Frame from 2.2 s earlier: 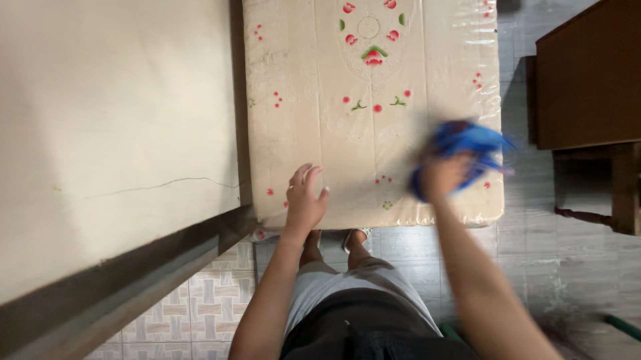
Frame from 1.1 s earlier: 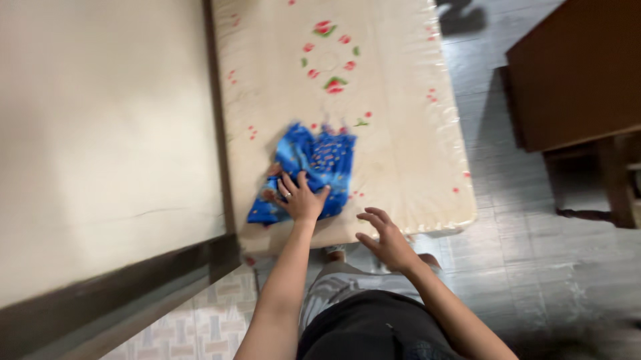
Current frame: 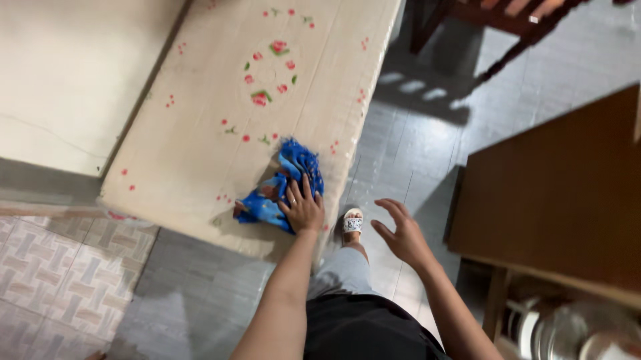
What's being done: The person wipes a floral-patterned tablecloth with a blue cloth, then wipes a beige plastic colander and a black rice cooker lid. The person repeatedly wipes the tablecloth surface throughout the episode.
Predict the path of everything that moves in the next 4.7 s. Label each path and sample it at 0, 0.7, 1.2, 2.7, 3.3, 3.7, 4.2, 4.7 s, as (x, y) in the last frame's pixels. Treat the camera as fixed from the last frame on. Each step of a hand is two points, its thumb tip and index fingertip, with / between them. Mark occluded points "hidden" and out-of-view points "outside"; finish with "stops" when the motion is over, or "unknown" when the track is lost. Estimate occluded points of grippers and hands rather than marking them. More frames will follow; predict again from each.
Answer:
blue patterned cloth: (285, 188) (298, 147) (315, 116) outside outside (336, 49) outside (286, 17)
beige plastic colander: hidden hidden outside outside (258, 15) (232, 103) (246, 77) outside
left hand: (317, 193)/(304, 175) (331, 131)/(322, 113) (329, 97)/(317, 88) (332, 21)/(316, 16) (299, 70)/(279, 86) (299, 114)/(288, 125) (304, 107)/(293, 120) (338, 51)/(307, 55)
right hand: (372, 222)/(376, 201) (379, 111)/(373, 94) (386, 30)/(376, 20) outside (344, 17)/(323, 19) (335, 60)/(318, 53) outside (288, 43)/(271, 18)

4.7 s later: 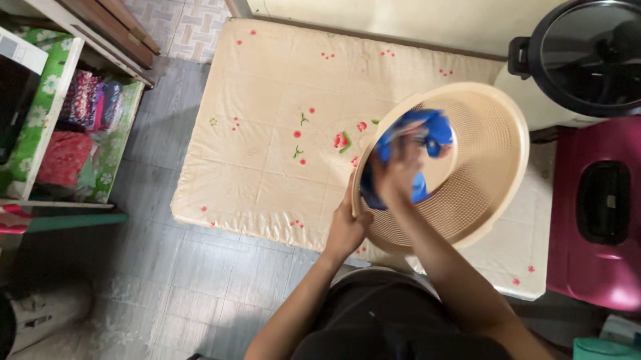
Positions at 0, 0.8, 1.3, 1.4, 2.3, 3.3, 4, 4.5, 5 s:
blue patterned cloth: (409, 152) (386, 186) (414, 191) (448, 182) (400, 167) (378, 203) (466, 155) (452, 144) (442, 162)
beige plastic colander: (443, 168) (425, 152) (423, 135) (418, 141) (450, 166) (431, 168) (470, 191) (454, 175) (402, 132)
left hand: (364, 215)/(355, 181) (350, 195)/(348, 150) (352, 190)/(352, 165) (351, 190)/(343, 159) (380, 198)/(377, 166) (367, 180)/(376, 174) (385, 215)/(382, 176) (378, 200)/(379, 156) (350, 185)/(338, 149)
right hand: (375, 158)/(398, 136) (377, 201)/(366, 177) (389, 203)/(384, 182) (413, 200)/(408, 181) (421, 150)/(422, 144) (386, 223)/(363, 211) (433, 153)/(444, 132) (459, 131)/(492, 101) (480, 157)/(483, 142)

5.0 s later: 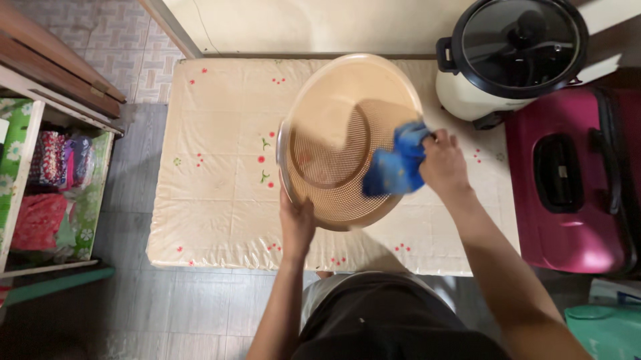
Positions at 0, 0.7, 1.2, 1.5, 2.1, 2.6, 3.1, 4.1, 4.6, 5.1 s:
blue patterned cloth: (399, 163) (378, 163) (391, 156) (338, 201) (416, 147) (379, 156) (392, 131) (369, 192) (384, 143) (390, 167)
beige plastic colander: (351, 142) (405, 144) (367, 143) (363, 145) (382, 209) (382, 161) (370, 188) (310, 103) (379, 103) (354, 128)
left hand: (309, 202)/(290, 170) (339, 206)/(335, 179) (316, 202)/(296, 169) (316, 193)/(296, 170) (359, 192)/(338, 198) (333, 168)/(345, 177) (325, 172)/(336, 190) (277, 171)/(286, 151) (351, 168)/(366, 173) (314, 157)/(330, 173)
right hand: (429, 153)/(428, 138) (338, 181)/(337, 153) (376, 194)/(381, 161) (348, 232)/(344, 202) (419, 172)/(426, 142) (362, 218)/(363, 184) (365, 191)/(380, 156) (388, 176)/(373, 173) (359, 168)/(379, 141) (390, 171)/(398, 156)

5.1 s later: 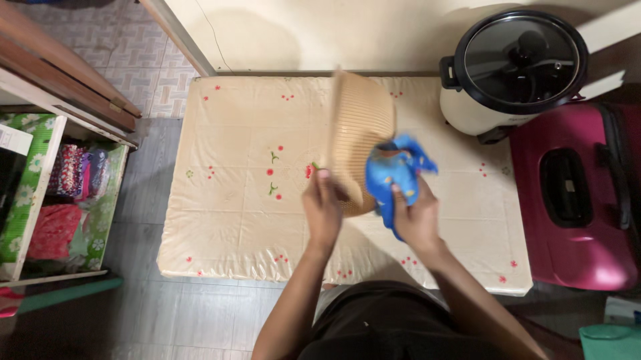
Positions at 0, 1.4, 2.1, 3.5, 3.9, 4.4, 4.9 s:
blue patterned cloth: (396, 178) (432, 155) (450, 134) (376, 172) (427, 130) (429, 232) (480, 213)
beige plastic colander: (361, 140) (357, 138) (348, 150) (338, 133) (367, 181) (399, 145) (519, 73)
left hand: (322, 168)/(337, 184) (278, 180)/(301, 171) (254, 177)/(277, 169) (284, 182)/(305, 190) (306, 195)/(313, 206) (314, 180)/(331, 197) (428, 82)/(449, 67)
right hand: (396, 182)/(403, 167) (443, 131)/(458, 104) (444, 153)/(446, 124) (382, 172)/(382, 146) (400, 144)/(405, 119) (460, 175)/(443, 167) (508, 183)/(482, 181)

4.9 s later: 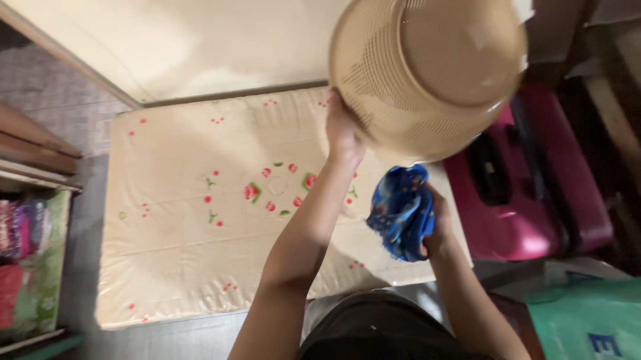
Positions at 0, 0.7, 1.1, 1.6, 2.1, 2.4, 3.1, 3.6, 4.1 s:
blue patterned cloth: (403, 212) (423, 222) (423, 212) (364, 198) (360, 194) (248, 264) (343, 216) (200, 247) (145, 283)
left hand: (333, 95)/(351, 78) (361, 98)/(369, 95) (358, 115)/(356, 115) (342, 190)/(331, 179) (257, 292)/(247, 279) (226, 320)/(219, 306) (204, 292)/(200, 282) (134, 294)/(126, 272) (85, 301)/(83, 284)
right hand: (422, 180)/(400, 181) (442, 192)/(422, 194) (441, 180)/(422, 180) (378, 193)/(380, 180) (335, 197)/(352, 179) (244, 291)/(237, 270) (321, 217)/(332, 200) (198, 237)/(205, 206) (130, 310)/(144, 277)

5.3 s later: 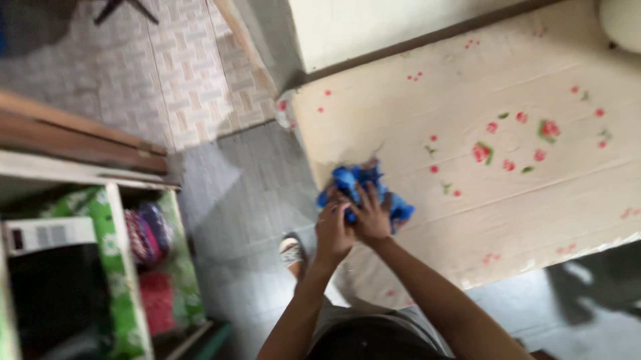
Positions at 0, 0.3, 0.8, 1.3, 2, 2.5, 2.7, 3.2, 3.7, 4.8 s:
blue patterned cloth: (363, 195) (374, 205) (422, 273) (334, 159) (383, 112) (457, 81) (498, 70) (552, 86) (559, 71) (386, 180)
left hand: (346, 224)/(347, 202) (293, 229)/(296, 206) (253, 217)/(257, 195) (297, 154)/(306, 135) (363, 99)/(369, 82) (398, 99)/(406, 83) (401, 103)/(409, 90) (400, 103)/(407, 91) (400, 102)/(407, 86) (336, 96)/(347, 83)
right hand: (344, 219)/(343, 192) (350, 211)/(363, 194) (395, 249)/(425, 255) (304, 171)/(303, 152) (356, 115)/(375, 99) (436, 88)/(446, 69) (481, 76)/(496, 59) (526, 89)/(543, 82) (539, 72)/(554, 60) (364, 179)/(383, 174)

